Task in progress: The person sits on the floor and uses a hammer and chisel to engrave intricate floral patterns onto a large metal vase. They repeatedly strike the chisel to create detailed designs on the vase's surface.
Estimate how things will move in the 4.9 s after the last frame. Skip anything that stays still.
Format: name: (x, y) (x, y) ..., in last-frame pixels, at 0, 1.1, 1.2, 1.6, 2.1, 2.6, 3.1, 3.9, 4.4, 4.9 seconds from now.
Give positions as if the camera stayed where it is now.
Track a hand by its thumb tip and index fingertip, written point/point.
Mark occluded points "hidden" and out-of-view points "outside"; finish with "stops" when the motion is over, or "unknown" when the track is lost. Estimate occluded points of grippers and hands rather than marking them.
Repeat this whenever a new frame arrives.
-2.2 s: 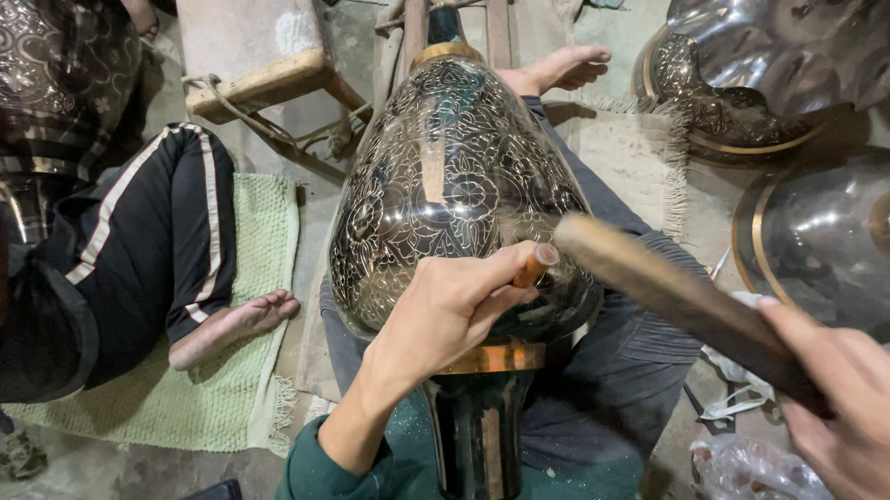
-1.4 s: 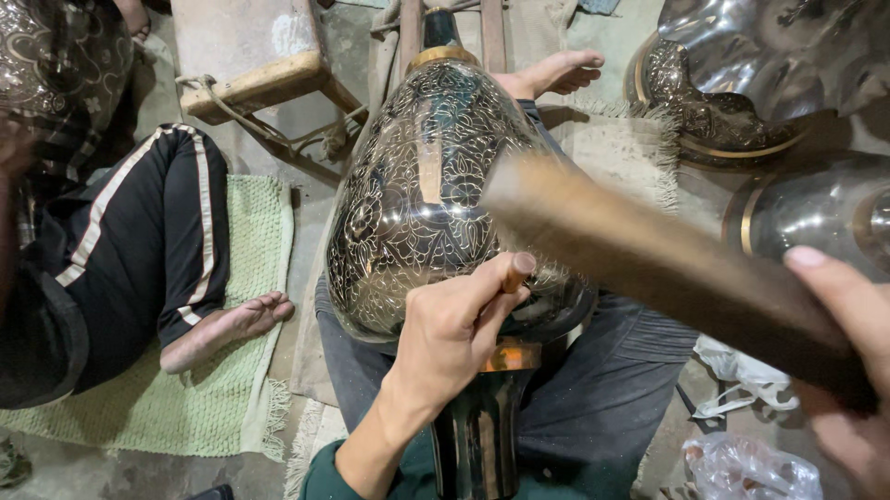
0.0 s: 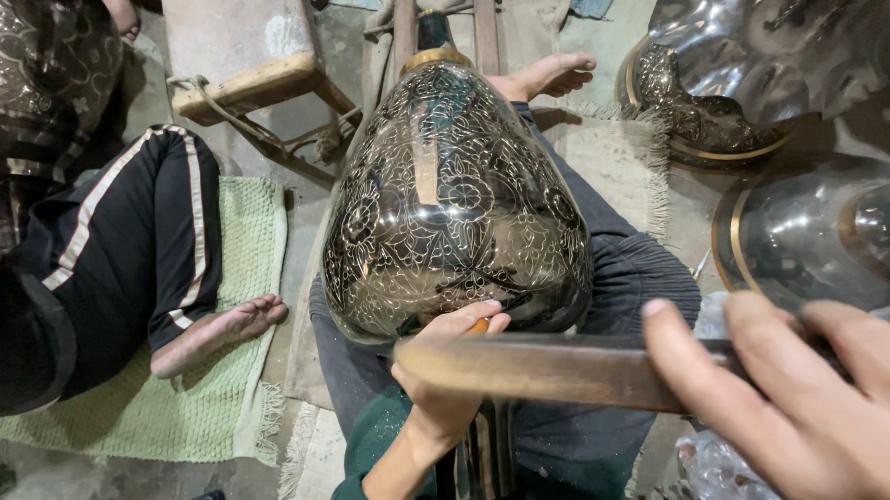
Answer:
large engraved black metal vase: (453, 233) (453, 233) (453, 233) (453, 233) (453, 233) (453, 233) (453, 233) (455, 245) (430, 247) (438, 253)
orange-handled chisel: (480, 326) (541, 297) (548, 297) (545, 308) (583, 278) (597, 299) (595, 319) (316, 191) (293, 216) (317, 244)
flat wooden mallet stick: (598, 372) (656, 323) (693, 327) (667, 348) (644, 341) (768, 367) (677, 384) (596, 381) (565, 385) (565, 385)
left hand: (457, 324)/(479, 316) (528, 324)/(554, 286) (533, 325)/(571, 284) (534, 326)/(576, 303) (565, 305)/(614, 243) (565, 321)/(627, 279) (561, 336)/(630, 310) (332, 214)/(333, 183) (304, 233)/(309, 227) (328, 257)/(334, 249)
right hand: (751, 369)/(667, 318) (724, 389)/(717, 322) (717, 370)/(743, 315) (717, 408)/(726, 345) (649, 408)/(671, 344) (683, 407)/(727, 388) (656, 435)/(691, 398) (578, 443)/(623, 396) (512, 447)/(485, 403) (514, 440)/(496, 393)

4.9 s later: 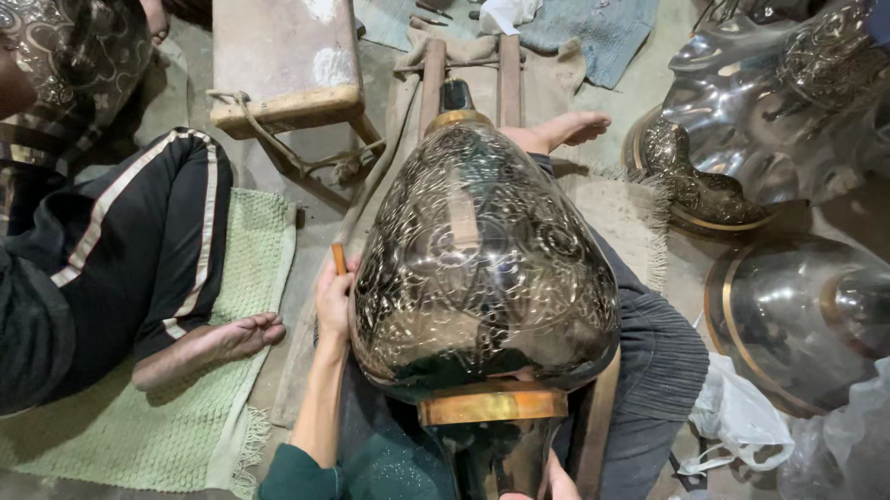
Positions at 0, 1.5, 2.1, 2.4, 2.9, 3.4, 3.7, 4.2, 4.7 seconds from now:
large engraved black metal vase: (483, 285) (493, 244) stops
orange-handled chisel: (339, 261) (300, 250) (473, 254) (534, 265) (553, 267) (554, 263) (563, 272) (578, 287) (589, 302)
flat wooden mallet stick: (598, 424) (619, 417) (692, 408) (700, 370) (675, 349) (684, 326) (722, 312) (752, 328) (791, 367)
left hand: (349, 275)/(355, 269) (314, 243)/(303, 240) (498, 292)/(494, 250) (540, 302)/(545, 242) (551, 302)/(565, 242) (556, 298)/(564, 236) (561, 305)/(577, 244) (561, 323)/(593, 268) (569, 336)/(608, 288)
right hand: (526, 478)/(504, 429) (605, 495)/(629, 445) (637, 469)/(649, 444) (656, 433)/(675, 409) (703, 421)/(716, 360) (726, 397)/(733, 341) (760, 381)/(760, 321) (764, 396)/(774, 357) (744, 426)/(779, 401)

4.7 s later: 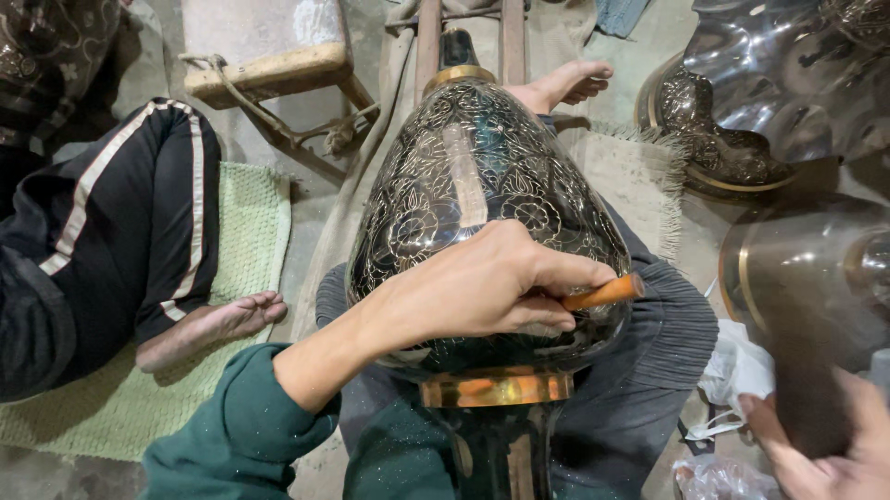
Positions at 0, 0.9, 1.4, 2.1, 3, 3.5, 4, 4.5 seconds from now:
orange-handled chisel: (598, 294) (603, 338) (598, 352) (588, 367) (589, 272) (607, 316) (604, 338) (602, 300)
flat wooden mallet stick: (807, 347) (702, 401) (724, 438) (745, 497) (838, 375) (749, 422) (677, 414) (719, 373)
left hand: (576, 331)/(620, 280) (560, 358)/(624, 330) (551, 364)/(614, 350) (541, 374)/(607, 363) (569, 311)/(607, 240) (572, 342)/(633, 298) (568, 355)/(643, 328) (572, 328)/(628, 281)
right hand: (750, 405)/(789, 380) (696, 448)/(733, 417) (681, 452)/(714, 437) (672, 457)/(704, 429) (750, 405)/(802, 362) (722, 432)/(762, 410) (664, 444)/(701, 410) (727, 423)/(778, 389)

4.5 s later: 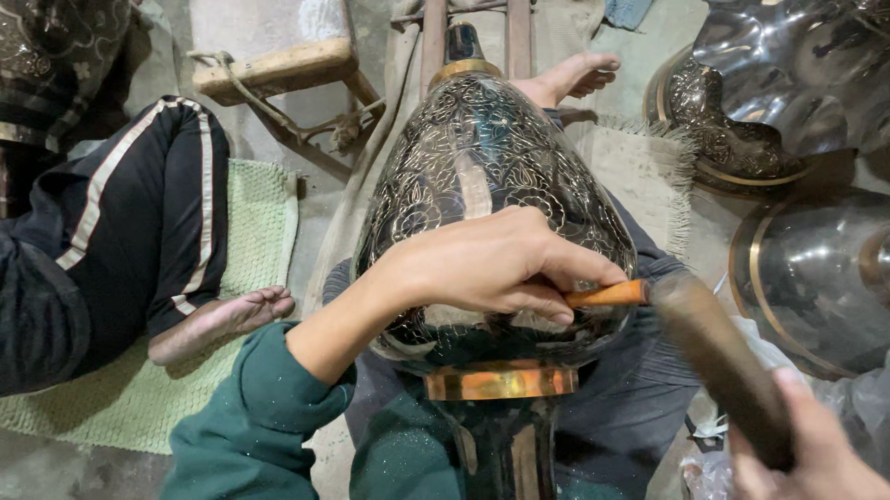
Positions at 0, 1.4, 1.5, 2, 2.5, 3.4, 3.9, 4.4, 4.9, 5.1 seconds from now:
orange-handled chisel: (604, 294) (518, 252) (535, 252) (571, 246) (594, 269) (602, 346) (605, 346) (593, 306) (594, 328) (588, 313)
flat wooden mallet stick: (726, 368) (688, 207) (716, 221) (760, 285) (832, 300) (698, 420) (757, 441) (723, 362) (784, 404) (785, 412)
left hand: (575, 323)/(630, 275) (527, 281)/(522, 223) (537, 282)/(541, 223) (565, 287)/(582, 216) (569, 304)/(605, 249) (558, 357)/(627, 345) (556, 355)/(617, 345) (560, 331)/(602, 289) (551, 345)/(605, 321) (554, 336)/(595, 299)
right hand: (735, 419)/(786, 384) (798, 295)/(761, 211) (794, 310)/(777, 226) (758, 368)/(769, 286) (777, 380)/(811, 314) (685, 431)/(718, 427) (696, 428)/(758, 421) (723, 419)/(749, 363) (717, 426)/(773, 398) (727, 431)/(773, 402)

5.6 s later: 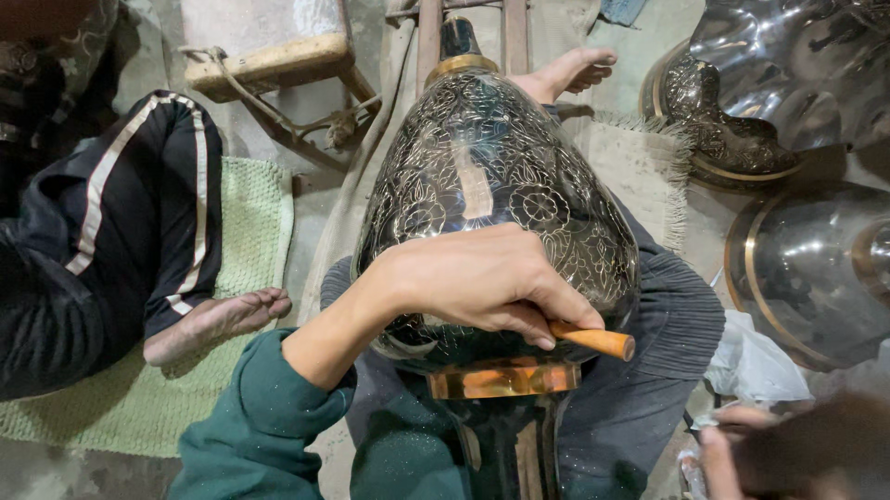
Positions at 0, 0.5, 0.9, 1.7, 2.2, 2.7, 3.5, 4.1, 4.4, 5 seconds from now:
orange-handled chisel: (592, 339) (589, 293) (597, 306) (554, 291) (527, 281) (544, 297) (619, 344) (610, 357) (609, 353) (550, 292)
flat wooden mallet stick: (807, 451) (678, 356) (819, 372) (645, 281) (725, 281) (692, 312) (804, 455) (748, 448) (675, 413) (823, 294)
left hand: (547, 351)/(596, 333) (568, 330)/(611, 275) (567, 327)/(616, 284) (517, 303)/(507, 286) (530, 298)/(532, 252) (545, 314)/(561, 273) (581, 360)/(628, 339) (565, 376)/(613, 355) (571, 358)/(607, 343) (542, 311)/(561, 273)
right hand: (718, 419)/(743, 398) (703, 420)/(723, 357) (762, 398)/(801, 374) (758, 328)/(756, 251) (762, 355)/(745, 262) (768, 373)/(792, 290) (711, 438)/(774, 404) (676, 444)/(720, 420) (662, 442)/(707, 411) (744, 402)/(745, 318)

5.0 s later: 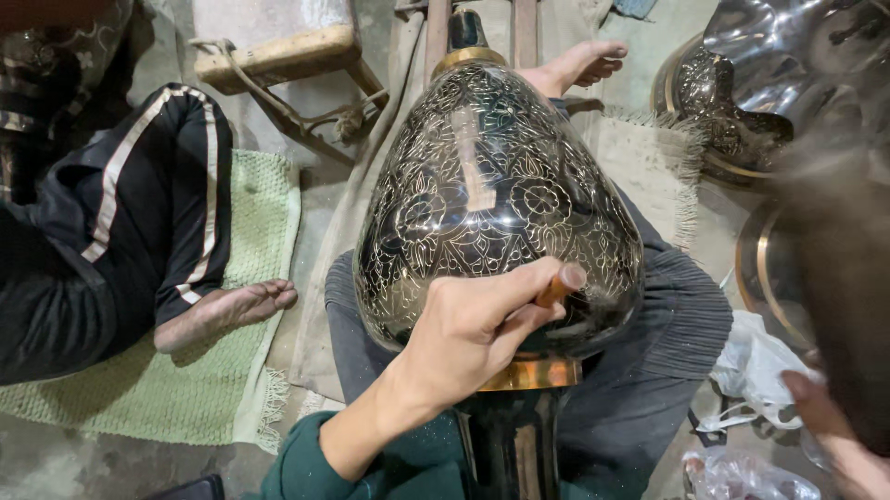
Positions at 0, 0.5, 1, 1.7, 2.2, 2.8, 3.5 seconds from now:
orange-handled chisel: (558, 287) (529, 305) (480, 260) (584, 302) (601, 333) (549, 250) (542, 260)
flat wooden mallet stick: (841, 292) (746, 297) (724, 309) (830, 394) (706, 380) (699, 305) (712, 256)
left hand: (549, 307)/(569, 268) (524, 313)/(528, 298) (515, 281)/(502, 243) (562, 325)/(609, 286) (572, 339)/(633, 321) (547, 283)/(563, 214) (544, 285)/(543, 245)
right hand: (756, 402)/(758, 315) (819, 390)/(786, 291) (819, 400)/(796, 294) (744, 399)/(790, 360) (726, 428)/(754, 390) (770, 371)/(771, 294) (793, 318)/(757, 241)

